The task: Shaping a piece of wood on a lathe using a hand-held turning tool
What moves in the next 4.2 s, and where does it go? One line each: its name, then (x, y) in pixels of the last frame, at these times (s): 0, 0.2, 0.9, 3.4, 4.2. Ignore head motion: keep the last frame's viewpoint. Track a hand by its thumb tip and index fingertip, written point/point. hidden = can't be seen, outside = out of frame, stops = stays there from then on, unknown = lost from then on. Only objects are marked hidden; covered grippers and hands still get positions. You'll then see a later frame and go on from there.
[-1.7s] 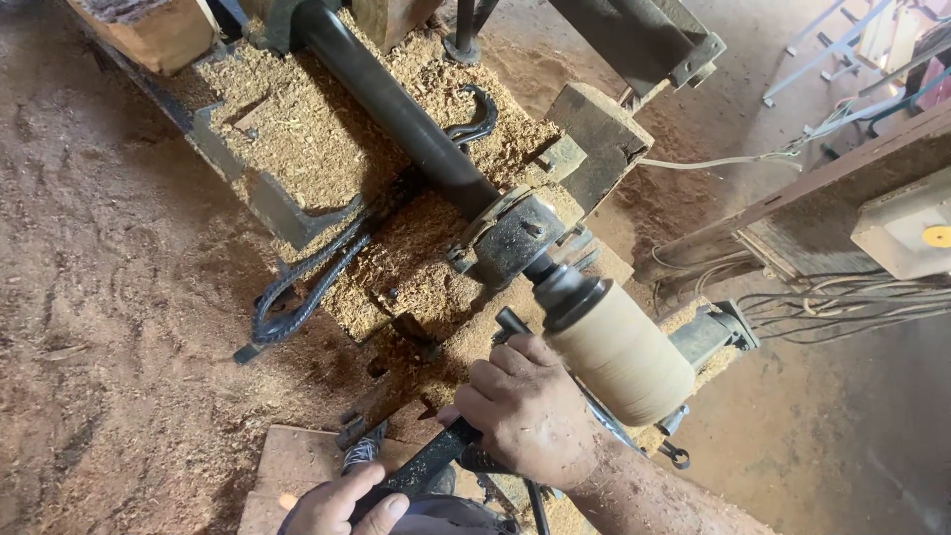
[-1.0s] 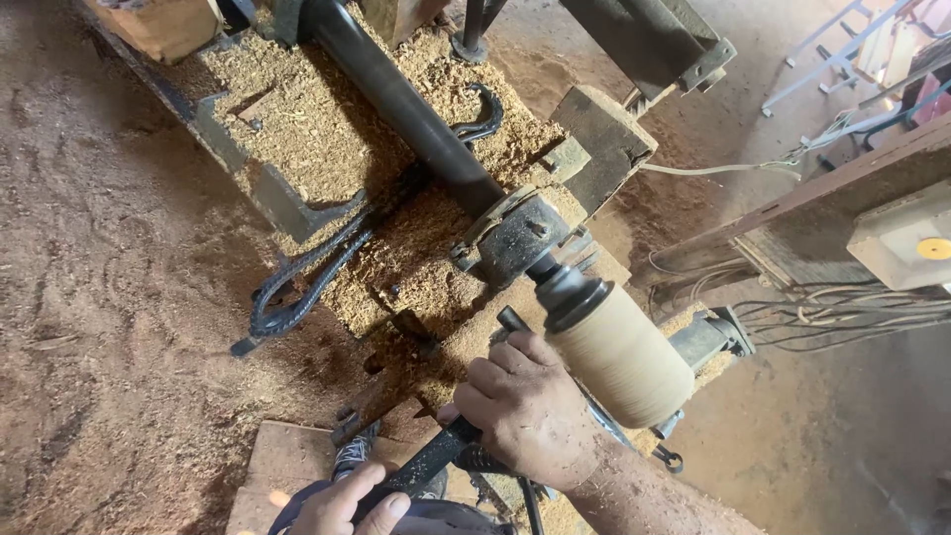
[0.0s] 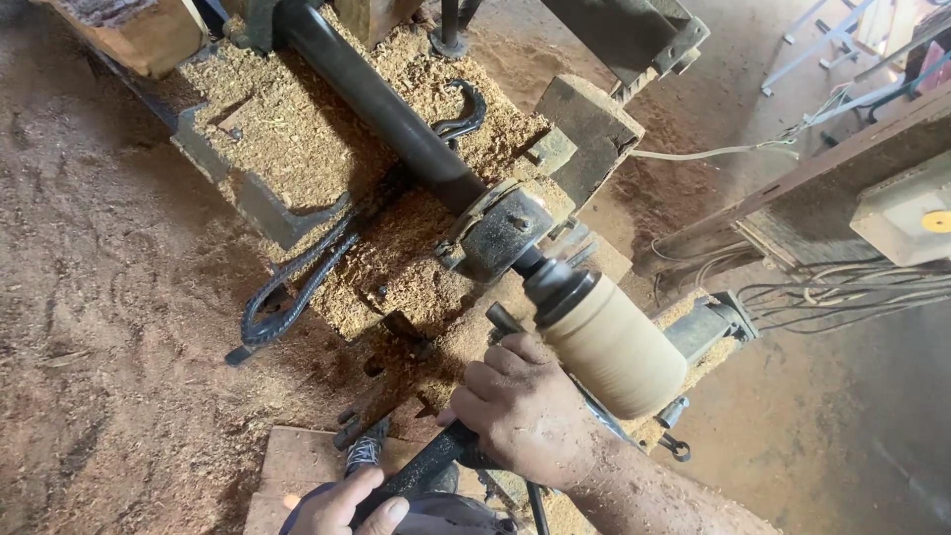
dark flat steel turning chisel: (428, 464) (425, 464) (429, 463) (408, 507) (379, 486)
left hand: (397, 502)/(380, 471) (397, 502)/(378, 472) (405, 499)/(389, 474) (400, 530)/outside (395, 493)/(412, 478)

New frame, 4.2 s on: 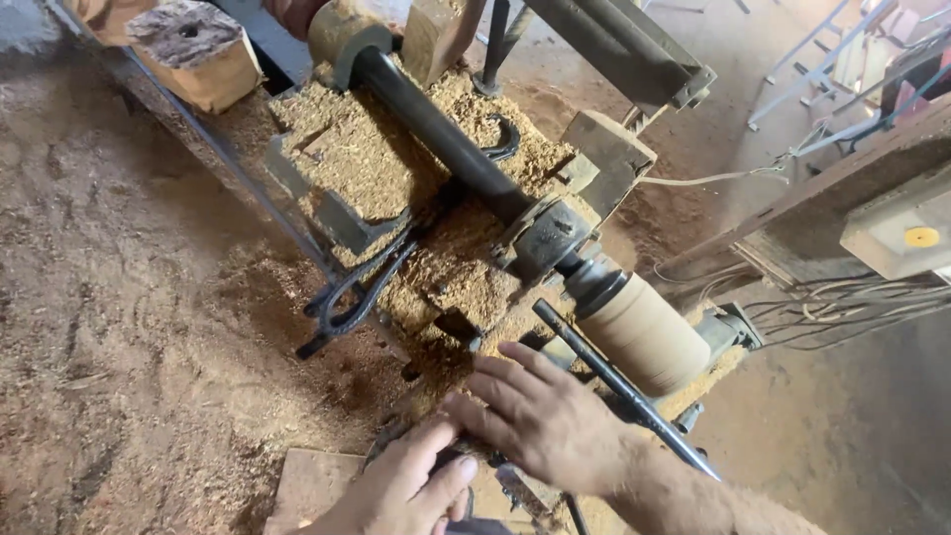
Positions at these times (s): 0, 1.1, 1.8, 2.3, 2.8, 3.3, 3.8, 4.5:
dark flat steel turning chisel: (464, 443) (508, 412) stops
left hand: (473, 454)/(481, 446) (504, 431)/(489, 401) (502, 436)/(489, 404) (505, 427)/(492, 404) (508, 431)/(496, 401) (509, 428)/(498, 398) (508, 432)/(493, 403) (508, 435)/(495, 406)
right hand: (482, 432)/(446, 400) (509, 367)/(502, 355) (508, 361)/(503, 352) (503, 361)/(501, 352) (504, 357)/(503, 352) (504, 364)/(503, 355) stops

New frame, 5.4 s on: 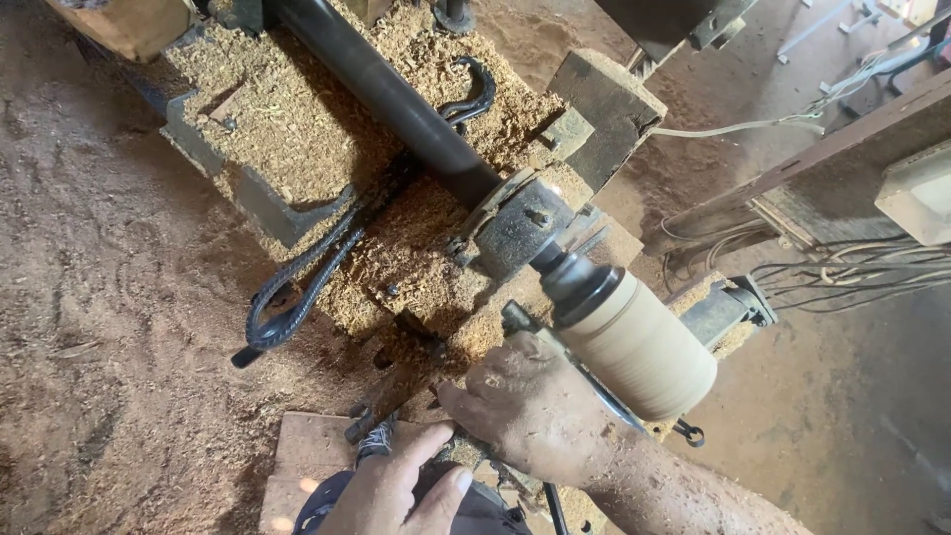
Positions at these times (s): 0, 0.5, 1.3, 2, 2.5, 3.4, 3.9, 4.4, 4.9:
dark flat steel turning chisel: (465, 452) (397, 515) (365, 503) (366, 504) (405, 503) (455, 449) (459, 447) stops
left hand: (463, 473)/(457, 426) (397, 527)/(393, 473) outside/(332, 509) outside/(327, 510) (421, 511)/(419, 531) (454, 468)/(456, 432) (459, 469)/(458, 439) (460, 471)/(464, 449) (463, 474)/(464, 449)
right hand: (452, 409)/(445, 389) (424, 528)/(397, 483) (586, 316)/(616, 311) (554, 353)/(590, 347) (398, 477)/(379, 452) (451, 408)/(448, 401) (451, 405)/(452, 399) (452, 401)/(465, 405) (461, 407)/(455, 400)

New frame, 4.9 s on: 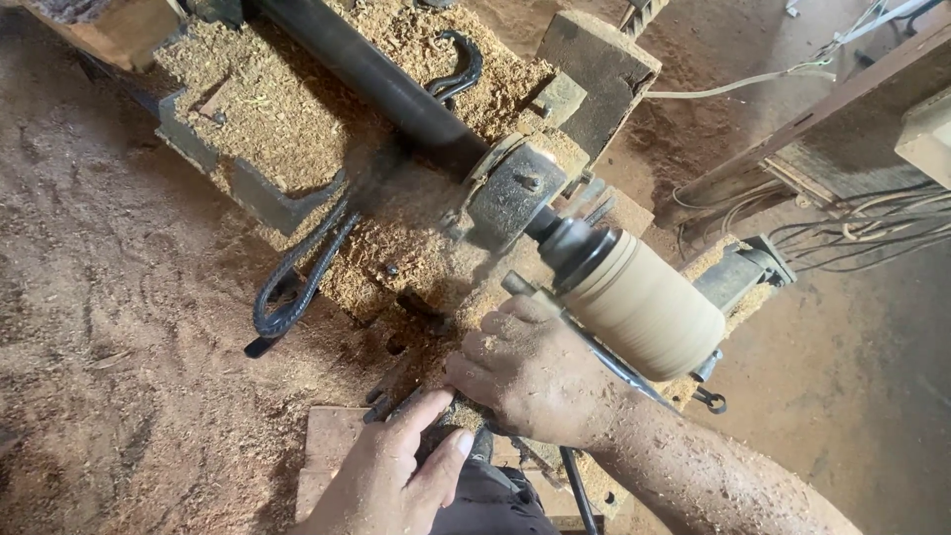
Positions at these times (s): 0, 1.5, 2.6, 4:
dark flat steel turning chisel: (465, 415) (464, 418) (373, 458) (401, 479)
left hand: (467, 439)/(469, 417) (467, 442)/(465, 400) (343, 522)/(348, 474) outside/(357, 494)
right hand: (458, 371)/(453, 366) (452, 383)/(455, 370) (591, 274)/(604, 254) outside

